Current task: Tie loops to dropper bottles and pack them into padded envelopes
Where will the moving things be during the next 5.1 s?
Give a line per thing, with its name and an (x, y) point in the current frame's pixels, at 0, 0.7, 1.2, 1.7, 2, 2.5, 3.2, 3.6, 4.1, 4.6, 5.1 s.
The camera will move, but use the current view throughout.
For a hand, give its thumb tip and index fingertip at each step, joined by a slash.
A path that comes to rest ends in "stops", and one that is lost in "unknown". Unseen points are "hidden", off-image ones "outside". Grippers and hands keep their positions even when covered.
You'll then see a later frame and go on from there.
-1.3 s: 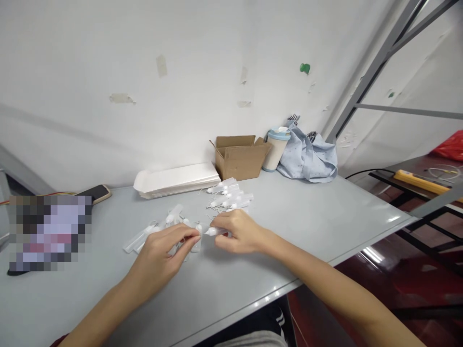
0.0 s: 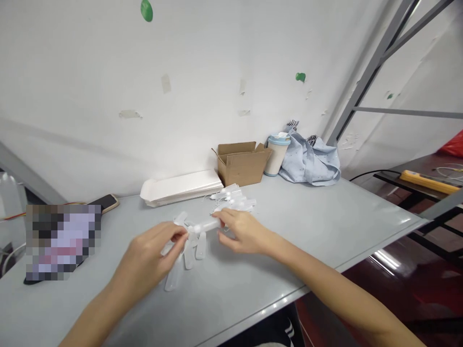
translucent dropper bottle with white cap: hidden (227, 216) (210, 229) (211, 229) (212, 228) (204, 222) stops
translucent dropper bottle with white cap: hidden hidden hidden hidden hidden hidden (220, 205) (208, 224) (209, 230) stops
left hand: (185, 238)/(186, 239) (186, 234)/(186, 238) (192, 236)/(191, 239) (194, 241)/(194, 245) (191, 240)/(193, 243) (185, 237)/(182, 238) (189, 236)/(189, 229) (195, 235)/(197, 236) (193, 235)/(192, 258) (194, 237)/(200, 251) (198, 243)/(200, 247)
right hand: (220, 233)/(213, 223) (221, 223)/(217, 210) (211, 237)/(209, 229) (214, 234)/(210, 226) (214, 235)/(212, 223) (223, 214)/(215, 212) (222, 207)/(212, 203) (213, 221)/(204, 221) (214, 226)/(204, 223) (215, 226)/(204, 225) (215, 232)/(205, 225)

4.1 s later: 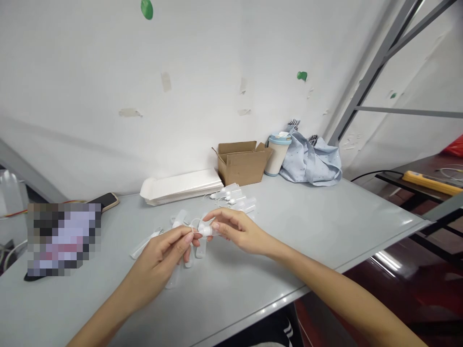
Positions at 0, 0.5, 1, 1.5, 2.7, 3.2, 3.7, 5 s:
translucent dropper bottle with white cap: (208, 229) (208, 230) (208, 232) (207, 237) (211, 239) (196, 218) stops
translucent dropper bottle with white cap: hidden hidden hidden hidden hidden (233, 216) (226, 219) (219, 236)
left hand: (192, 234)/(190, 257) (192, 236)/(199, 250) (197, 242)/(199, 246) (198, 244)/(198, 258) (200, 246)/(200, 256) (180, 233)/(156, 256) (192, 242)/(188, 247) (201, 238)/(201, 252)
right hand: (213, 225)/(203, 222) (214, 226)/(203, 224) (214, 231)/(204, 225) (215, 233)/(204, 231) (215, 237)/(204, 233) (227, 219)/(225, 217) (222, 224)/(219, 222) (213, 227)/(211, 235)

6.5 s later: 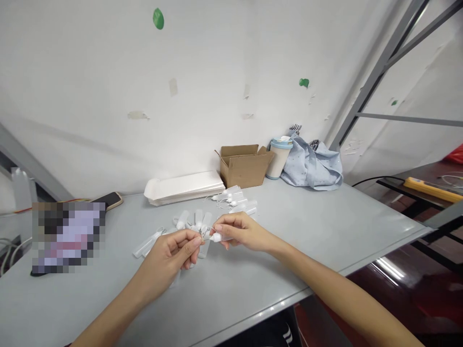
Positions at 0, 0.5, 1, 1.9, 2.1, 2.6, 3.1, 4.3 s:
translucent dropper bottle with white cap: (221, 237) (220, 239) (218, 245) (221, 247) (218, 242) (194, 230) hidden hidden
translucent dropper bottle with white cap: hidden hidden hidden hidden hidden (250, 235) (237, 236) (237, 250)
left hand: (203, 237)/(198, 256) (206, 239)/(202, 255) (207, 245)/(206, 258) (209, 252)/(205, 273) (205, 247)/(203, 262) (192, 234)/(190, 235) (205, 243)/(206, 241) (208, 244)/(204, 252)
right hand: (215, 227)/(213, 239) (214, 231)/(210, 239) (212, 235)/(209, 245) (213, 230)/(203, 241) (211, 234)/(207, 231) (242, 239)/(244, 229) (238, 241)/(239, 238) (231, 249)/(237, 254)

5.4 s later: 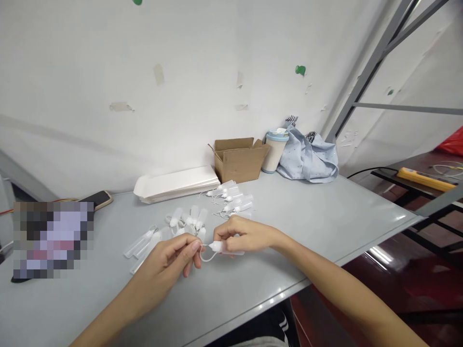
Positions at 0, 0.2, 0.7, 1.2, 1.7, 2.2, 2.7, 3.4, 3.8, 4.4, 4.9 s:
translucent dropper bottle with white cap: (227, 249) (226, 248) (218, 241) (214, 241) (215, 243) (214, 239) (211, 244) (177, 217) (179, 216) hidden hidden
translucent dropper bottle with white cap: hidden hidden hidden (232, 206) (232, 206) (232, 206) (232, 206) (231, 207) (232, 209) (216, 219) (214, 229)
left hand: (199, 242)/(199, 265) (199, 241)/(199, 265) (196, 237)/(194, 260) (196, 238)/(193, 259) (200, 241)/(197, 264) (196, 236)/(194, 250) (198, 240)/(194, 256) (173, 228)/(177, 229) (174, 229)/(177, 232) (188, 231)/(188, 218) (192, 233)/(193, 232)
right hand: (220, 250)/(227, 255) (220, 250)/(227, 255) (210, 245)/(221, 249) (208, 244)/(220, 249) (207, 248)/(216, 252) (209, 242)/(214, 248) (207, 248)/(208, 253) (233, 206)/(221, 205) (231, 210)/(223, 211) (214, 220)/(206, 218) (210, 228)/(203, 224)

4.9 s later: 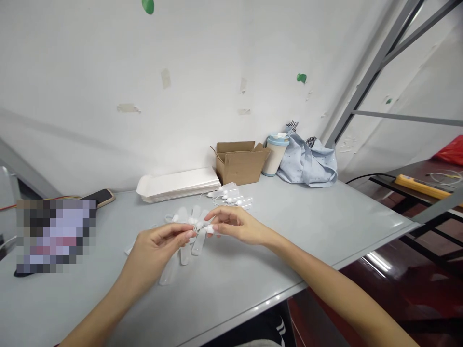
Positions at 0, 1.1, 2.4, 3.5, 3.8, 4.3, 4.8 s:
translucent dropper bottle with white cap: (215, 228) (212, 234) (211, 244) (209, 243) (169, 207) (169, 220) (169, 220)
translucent dropper bottle with white cap: (240, 216) (240, 216) (240, 216) (240, 216) (240, 216) (239, 223) (235, 228)
left hand: (193, 232)/(194, 231) (190, 231)/(191, 228) (202, 243)/(202, 241) (201, 244)/(199, 261) (153, 222)/(150, 227) unknown
right hand: (212, 228)/(205, 223) (210, 233)/(201, 226) (209, 246)/(204, 239) (209, 241)/(206, 231) (222, 208)/(220, 198) (231, 217)/(235, 213) (233, 233)/(240, 230)

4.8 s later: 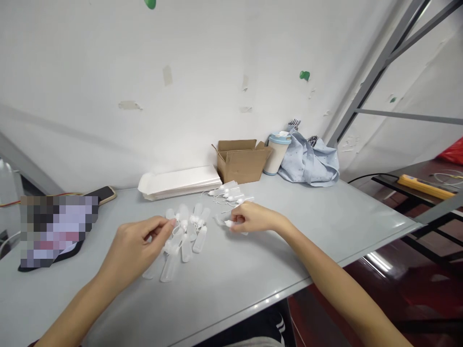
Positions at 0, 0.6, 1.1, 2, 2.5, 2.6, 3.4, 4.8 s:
translucent dropper bottle with white cap: (236, 227) (224, 250) (222, 245) stops
left hand: (174, 225)/(171, 236) (197, 234)/(199, 240) (200, 237)/(203, 249) (201, 238)/(206, 251) (198, 238)/(205, 246) (197, 238)/(205, 244) (197, 235)/(207, 237) (200, 243)/(202, 259)
right hand: (234, 231)/(241, 229) (218, 255)/(222, 255) (217, 250)/(219, 252) (218, 253)/(217, 255) (213, 249)/(213, 252) (212, 248)/(212, 254) (212, 247)/(215, 253) (215, 249)/(220, 255)

